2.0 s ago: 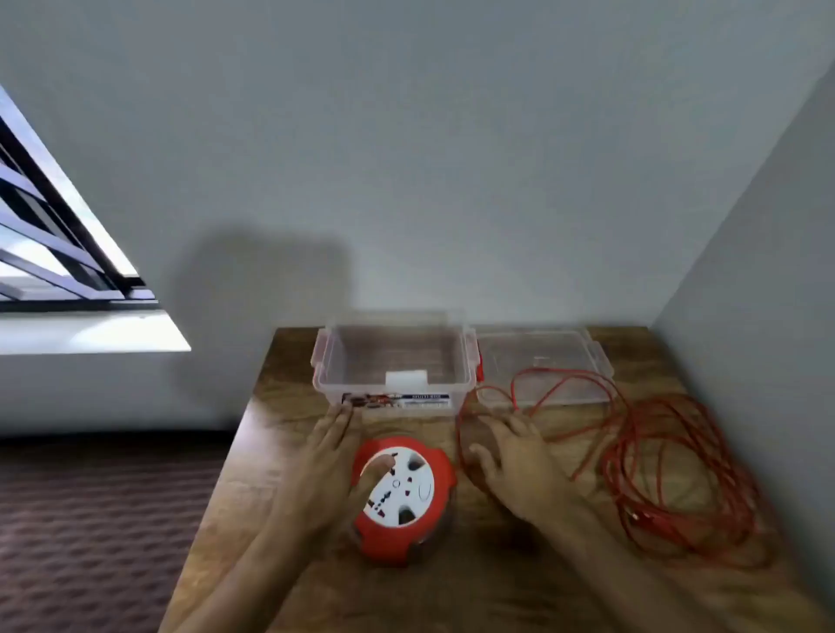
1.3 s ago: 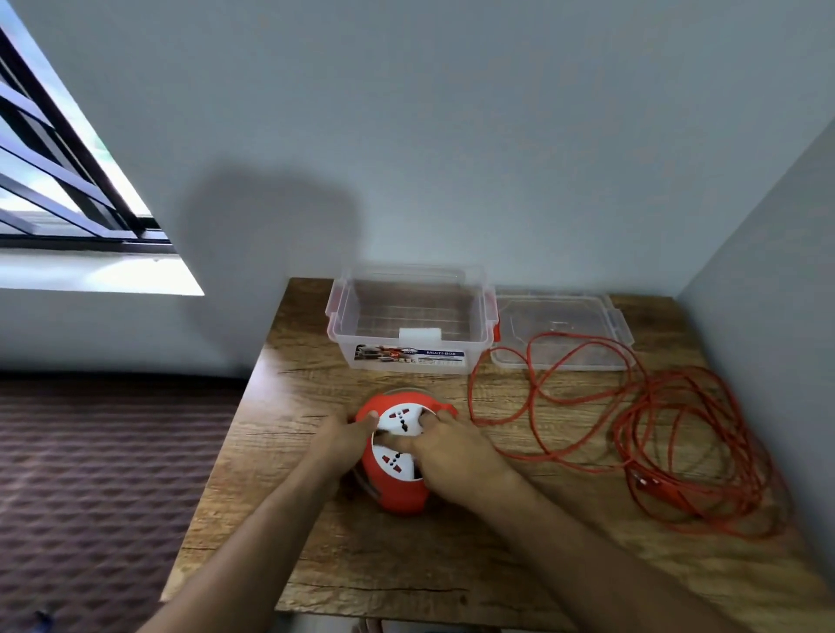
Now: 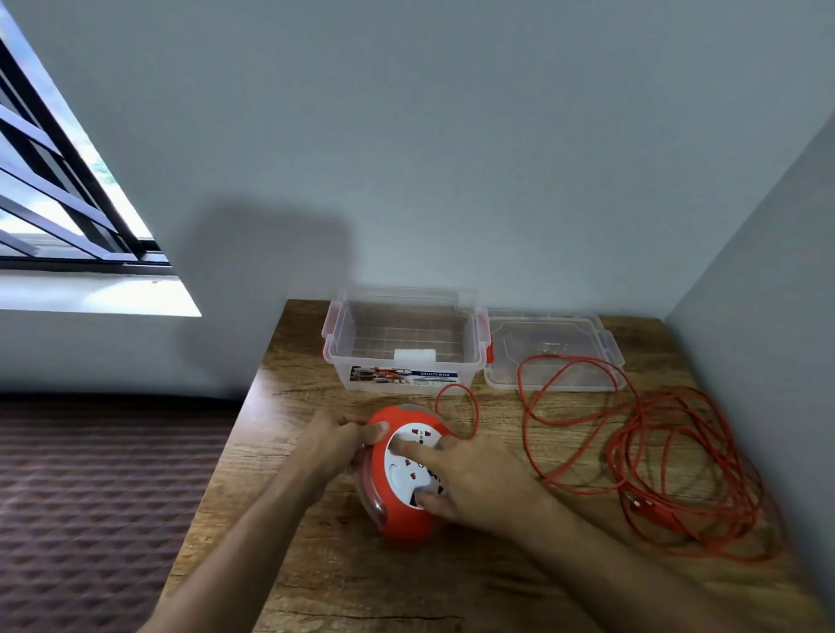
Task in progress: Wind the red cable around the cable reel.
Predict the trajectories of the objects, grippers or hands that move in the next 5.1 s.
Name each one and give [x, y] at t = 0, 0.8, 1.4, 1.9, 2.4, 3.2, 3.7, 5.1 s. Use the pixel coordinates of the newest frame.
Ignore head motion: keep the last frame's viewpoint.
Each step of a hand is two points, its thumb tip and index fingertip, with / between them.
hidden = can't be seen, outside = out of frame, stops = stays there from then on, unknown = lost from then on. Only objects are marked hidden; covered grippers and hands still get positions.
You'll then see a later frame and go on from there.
red and white cable reel: [410, 471] [406, 463] [414, 474] [423, 475] [420, 491] [411, 470] [415, 466] [406, 469]
red cable with plug: [673, 462] [672, 461] [676, 459] [679, 465] [678, 466] [674, 437] [675, 447] [678, 456]
left hand: [388, 419]/[385, 427] [373, 430]/[378, 432] [391, 422]/[395, 428] [398, 428]/[399, 431] [400, 447]/[400, 448] [387, 413]/[386, 415] [394, 410]/[393, 415] [389, 413]/[388, 408]
right hand: [411, 490]/[390, 432] [442, 474]/[407, 440] [448, 501]/[396, 475] [442, 495]/[400, 462] [432, 505]/[395, 462] [454, 461]/[407, 449] [423, 479]/[391, 427] [414, 485]/[378, 431]

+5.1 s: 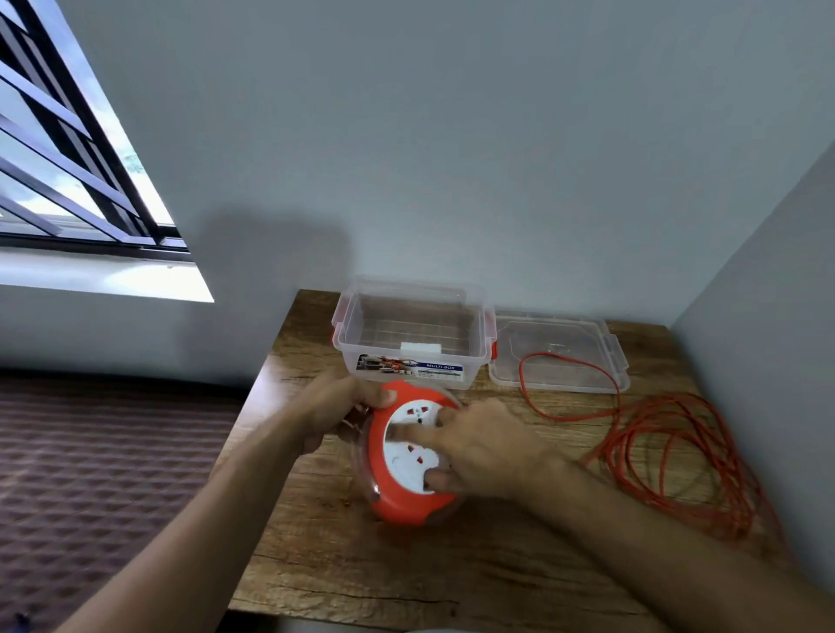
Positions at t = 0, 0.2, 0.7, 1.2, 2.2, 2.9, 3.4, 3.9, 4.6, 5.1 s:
red and white cable reel: [412, 452] [433, 435] [409, 464] [403, 479] [414, 476] [422, 451] [423, 449] [410, 476] [428, 446] [406, 456]
left hand: [396, 399]/[395, 395] [400, 405]/[407, 404] [392, 406]/[392, 403] [412, 408]/[410, 398] [410, 411]/[406, 406] [400, 401]/[400, 396] [392, 413]/[395, 428] [400, 413]/[394, 420] [402, 406]/[407, 409] [379, 404]/[377, 425]
right hand: [418, 469]/[385, 416] [411, 431]/[444, 391] [462, 482]/[397, 472] [449, 491]/[386, 485] [477, 481]/[415, 476] [432, 470]/[399, 419] [437, 425]/[442, 405] [454, 488]/[403, 493] [420, 463]/[424, 404] [494, 432]/[452, 388]

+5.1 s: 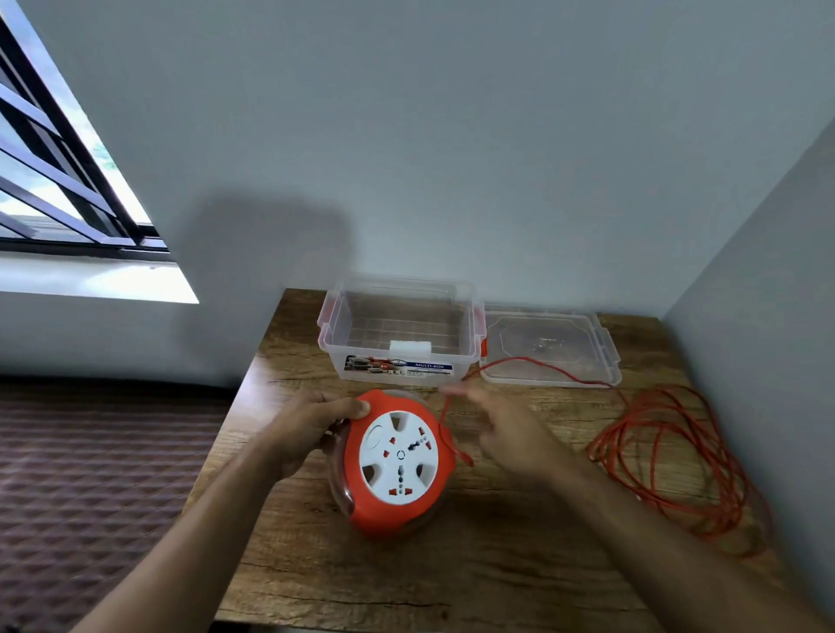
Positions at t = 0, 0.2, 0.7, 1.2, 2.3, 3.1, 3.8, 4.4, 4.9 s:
red and white cable reel: [394, 459] [394, 462] [377, 441] [394, 475] [400, 475] [428, 439] [399, 459] [430, 417] [401, 460]
red cable with plug: [668, 452] [669, 453] [665, 451] [674, 461] [671, 466] [671, 470] [671, 446] [661, 467] [669, 460]
left hand: [366, 407]/[364, 428] [376, 410]/[367, 432] [339, 396]/[346, 403] [380, 414]/[377, 427] [377, 415]/[374, 432] [393, 417]/[400, 408] [387, 403]/[386, 407] [393, 413]/[403, 396] [377, 402]/[377, 414]
right hand: [484, 431]/[441, 388] [462, 431]/[428, 397] [530, 454]/[530, 452] [438, 487]/[377, 479] [444, 484]/[402, 464] [408, 440]/[435, 390] [455, 476]/[396, 474] [413, 400]/[449, 391] [450, 468]/[390, 461]

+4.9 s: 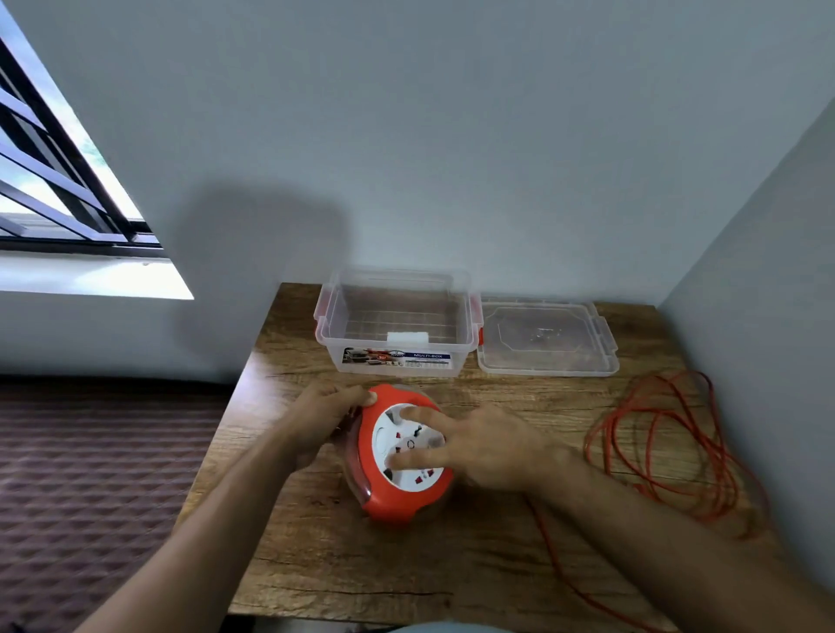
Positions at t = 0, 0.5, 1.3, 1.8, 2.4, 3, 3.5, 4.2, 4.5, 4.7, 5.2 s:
red and white cable reel: [401, 452] [408, 449] [402, 463] [399, 467] [438, 428] [430, 452] [419, 456] [426, 448] [426, 461] [426, 459] [417, 431]
red cable with plug: [667, 446] [663, 455] [671, 440] [667, 439] [671, 456] [670, 438] [670, 443] [644, 450] [644, 438] [642, 431] [635, 439]
left hand: [375, 395]/[375, 407] [382, 399]/[379, 415] [375, 405]/[369, 425] [393, 401]/[373, 423] [408, 432]/[413, 405] [400, 414]/[406, 427] [397, 407]/[398, 426] [395, 412]/[402, 427] [403, 412]/[400, 438] [409, 408]/[397, 430] [394, 393]/[393, 410]
right hand: [449, 459]/[389, 453] [414, 468]/[390, 412] [449, 473]/[389, 468] [430, 487]/[379, 469] [431, 409]/[462, 400] [469, 471]/[417, 467] [450, 481]/[403, 458] [459, 456]/[433, 427] [474, 472]/[428, 475] [482, 470]/[431, 474] [426, 452]/[398, 408]

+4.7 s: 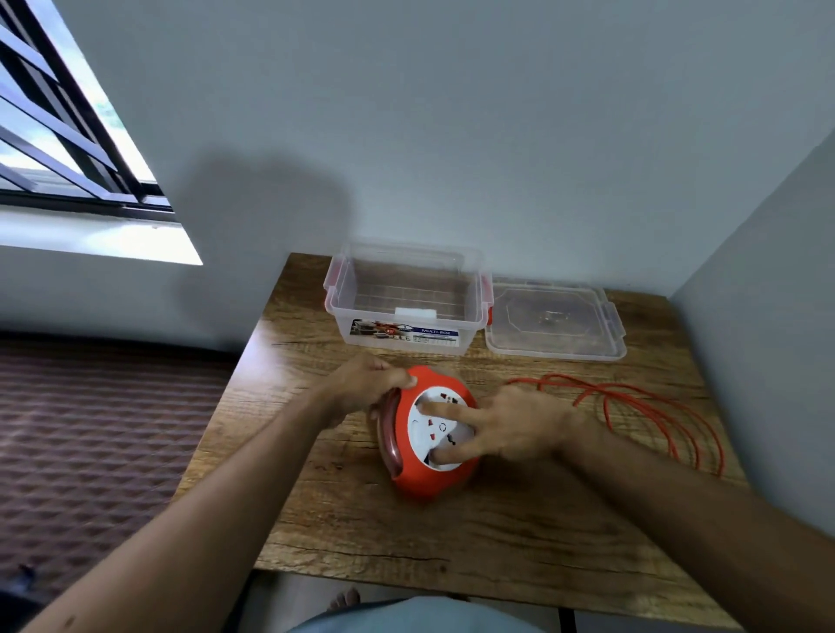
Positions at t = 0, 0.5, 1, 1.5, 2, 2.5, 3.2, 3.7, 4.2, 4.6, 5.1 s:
red and white cable reel: [429, 431] [423, 403] [436, 399] [417, 445] [425, 415] [432, 398] [428, 421] [436, 404] [427, 420] [429, 443] [432, 394]
red cable with plug: [647, 415] [640, 422] [644, 431] [648, 418] [645, 432] [650, 436] [653, 435] [666, 430] [672, 425] [675, 426] [641, 419]
left hand: [416, 381]/[403, 402] [401, 365]/[400, 381] [406, 373]/[416, 374] [406, 385]/[396, 407] [400, 377]/[403, 396] [400, 381]/[409, 378] [415, 376]/[411, 390] [415, 388]/[415, 385] [397, 374]/[392, 401] [424, 383]/[406, 407] [401, 363]/[416, 354]
right hand: [484, 445]/[434, 445] [430, 424]/[404, 380] [447, 378]/[456, 385] [462, 458]/[405, 452] [421, 433]/[422, 376] [452, 389]/[453, 400] [454, 450]/[413, 418] [425, 412]/[445, 362] [456, 428]/[421, 397] [454, 488]/[416, 450] [421, 403]/[440, 345]

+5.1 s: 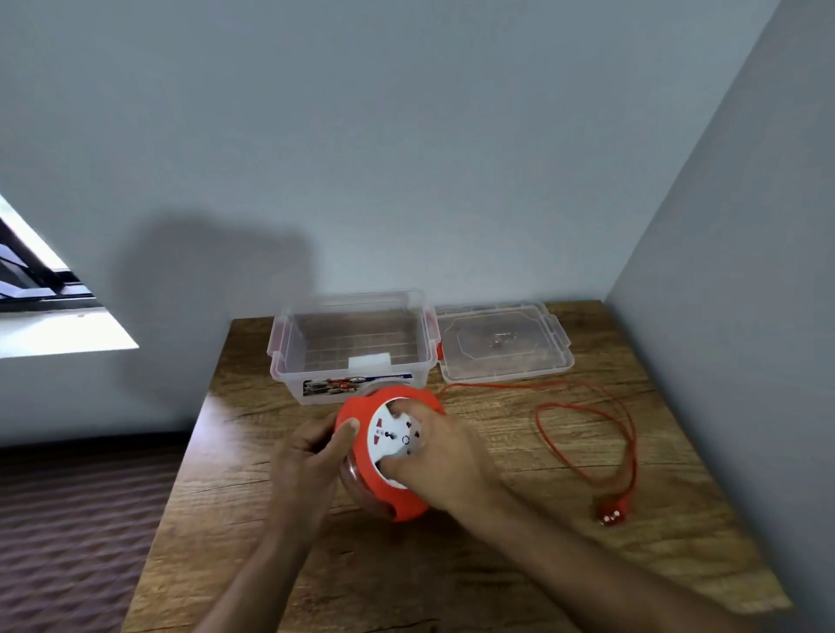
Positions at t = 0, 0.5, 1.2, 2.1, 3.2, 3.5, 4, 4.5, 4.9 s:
red and white cable reel: [390, 448] [400, 464] [395, 476] [392, 457] [397, 439] [401, 443] [383, 490] [377, 473] [394, 443]
red cable with plug: [590, 433] [572, 433] [578, 429] [575, 473] [542, 456] [544, 474] [632, 480] [619, 493] [566, 465]
left hand: [354, 422]/[366, 411] [387, 446]/[375, 410] [378, 421]/[381, 438] [364, 406]/[364, 398] [378, 393]/[376, 380] [367, 392]/[368, 393] [394, 428]/[392, 433] [387, 416]/[385, 408] [377, 388]/[377, 387]
right hand: [380, 460]/[392, 395] [398, 442]/[400, 450] [440, 499]/[386, 489] [427, 445]/[419, 418] [377, 436]/[414, 402] [406, 432]/[421, 415] [426, 526]/[377, 509] [408, 515]/[364, 492] [392, 471]/[371, 421]

